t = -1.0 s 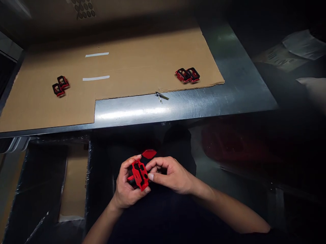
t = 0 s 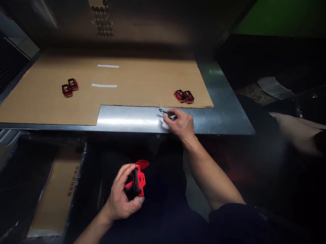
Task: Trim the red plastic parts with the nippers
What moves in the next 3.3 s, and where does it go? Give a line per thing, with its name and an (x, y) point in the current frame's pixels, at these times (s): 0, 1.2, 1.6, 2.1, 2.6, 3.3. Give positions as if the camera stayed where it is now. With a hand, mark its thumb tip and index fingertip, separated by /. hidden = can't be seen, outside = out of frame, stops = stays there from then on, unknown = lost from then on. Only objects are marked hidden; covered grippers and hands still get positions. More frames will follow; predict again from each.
metal nail-clipper nippers: (166, 113) (157, 187) (156, 187) (148, 176) (135, 174) (144, 113)
red and black plastic frame: (138, 182) (146, 184) (145, 185) (132, 179) (116, 176) (109, 177)
left hand: (142, 195)/(135, 165) (148, 195)/(145, 166) (147, 197)/(144, 168) (137, 195)/(132, 164) (116, 190)/(120, 161) (109, 193)/(107, 161)
right hand: (165, 117)/(166, 114) (157, 198)/(155, 196) (157, 199)/(151, 197) (154, 187)/(151, 184) (145, 181)/(144, 176) (147, 115)/(149, 114)

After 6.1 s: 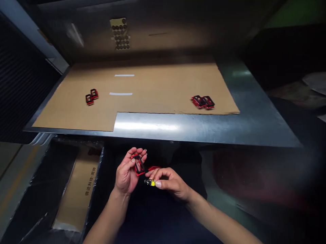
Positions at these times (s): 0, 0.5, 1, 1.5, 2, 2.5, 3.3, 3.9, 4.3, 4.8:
metal nail-clipper nippers: (150, 182) (164, 193) (167, 169) (169, 180) (174, 179) (174, 182) (178, 184) (176, 181) stops
red and black plastic frame: (138, 165) (154, 174) (152, 178) (153, 181) (155, 184) (157, 184) (161, 186) (158, 188) (158, 188) (158, 191)
left hand: (135, 159)/(136, 150) (153, 180)/(151, 158) (160, 194)/(150, 163) (162, 198)/(151, 165) (163, 200)/(153, 167) (164, 199)/(157, 167) (169, 208)/(162, 172) (164, 206)/(155, 169) (162, 207)/(155, 169) (162, 210)/(157, 172)
right hand: (157, 182)/(158, 182) (171, 198)/(171, 195) (174, 173)/(167, 168) (174, 181)/(165, 176) (169, 188)/(168, 185) (161, 193)/(163, 191) (165, 195)/(167, 195) (166, 187)/(165, 190) (164, 183)/(163, 188) (164, 184)/(158, 187)

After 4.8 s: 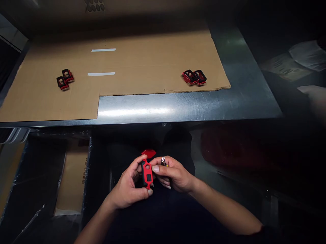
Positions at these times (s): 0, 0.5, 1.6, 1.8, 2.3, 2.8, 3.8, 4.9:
metal nail-clipper nippers: (164, 162) (163, 161) (167, 172) (164, 172) (158, 163) (164, 170) (169, 170) (153, 160)
red and black plastic frame: (147, 174) (147, 174) (146, 166) (143, 166) (144, 166) (145, 167) (155, 177) (153, 183)
left hand: (151, 191)/(147, 156) (149, 187)/(144, 158) (152, 174)/(146, 155) (152, 173)/(143, 154) (147, 175)/(139, 150) (146, 175)/(135, 154) (153, 181)/(136, 167) (156, 207)/(157, 165)
right hand: (152, 167)/(147, 170) (151, 166)/(148, 170) (151, 172)/(146, 172) (150, 172)/(145, 172) (159, 164)/(158, 165) (165, 170)/(158, 166) (173, 171)/(164, 172) (157, 161)/(158, 167)

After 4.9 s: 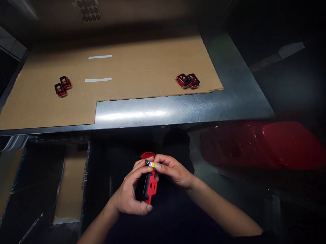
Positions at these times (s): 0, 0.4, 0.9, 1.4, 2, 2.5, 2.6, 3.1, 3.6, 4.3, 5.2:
metal nail-clipper nippers: (150, 163) (157, 158) (161, 180) (162, 181) (162, 179) (161, 182) (159, 178) (161, 109) stops
red and black plastic frame: (150, 186) (146, 180) (149, 176) (151, 177) (150, 177) (149, 176) (148, 177) (129, 177) (127, 171) (123, 174) (140, 185)
left hand: (153, 211)/(154, 169) (151, 198)/(145, 162) (152, 185)/(146, 158) (154, 188)/(148, 158) (155, 190)/(148, 159) (156, 191)/(143, 157) (154, 191)/(142, 158) (137, 194)/(122, 166) (136, 186)/(120, 161) (129, 179)/(112, 168) (141, 187)/(133, 182)
right hand: (154, 165)/(156, 170) (160, 164)/(158, 163) (162, 188)/(160, 185) (164, 190)/(160, 187) (163, 188)/(158, 186) (162, 188)/(156, 188) (161, 184)/(157, 184) (162, 112)/(163, 112) (161, 111)/(164, 107) (130, 169)/(127, 166) (141, 179)/(140, 183)

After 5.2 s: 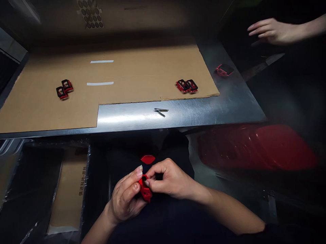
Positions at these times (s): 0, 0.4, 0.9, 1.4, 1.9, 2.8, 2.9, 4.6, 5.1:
left hand: (145, 191)/(140, 185) (146, 192)/(140, 186) (147, 191)/(140, 183) (147, 192)/(141, 185) (147, 193)/(139, 184) (148, 197)/(136, 174) (148, 197)/(137, 175) unknown
right hand: (146, 183)/(144, 186) (149, 186)/(145, 189) (149, 185)/(145, 188) (150, 186)/(146, 189) (152, 185)/(145, 186) (152, 182)/(141, 184) (146, 177)/(145, 184) (171, 112)/(170, 110) (233, 55)/(238, 54)

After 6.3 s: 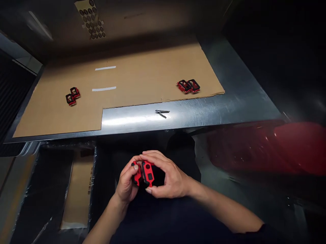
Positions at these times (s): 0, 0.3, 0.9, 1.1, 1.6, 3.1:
red and black plastic frame: (136, 174) (138, 181) (140, 180) (140, 180) (142, 181) (138, 178)
left hand: (138, 164)/(141, 157) (142, 171)/(140, 172) (152, 186)/(149, 172) (152, 182)/(148, 169) (152, 183)/(149, 168) (151, 181)/(139, 158)
right hand: (148, 189)/(140, 157) (150, 195)/(144, 158) (151, 200)/(145, 160) (156, 195)/(149, 156) (160, 160)/(156, 172) (158, 176)/(152, 172)

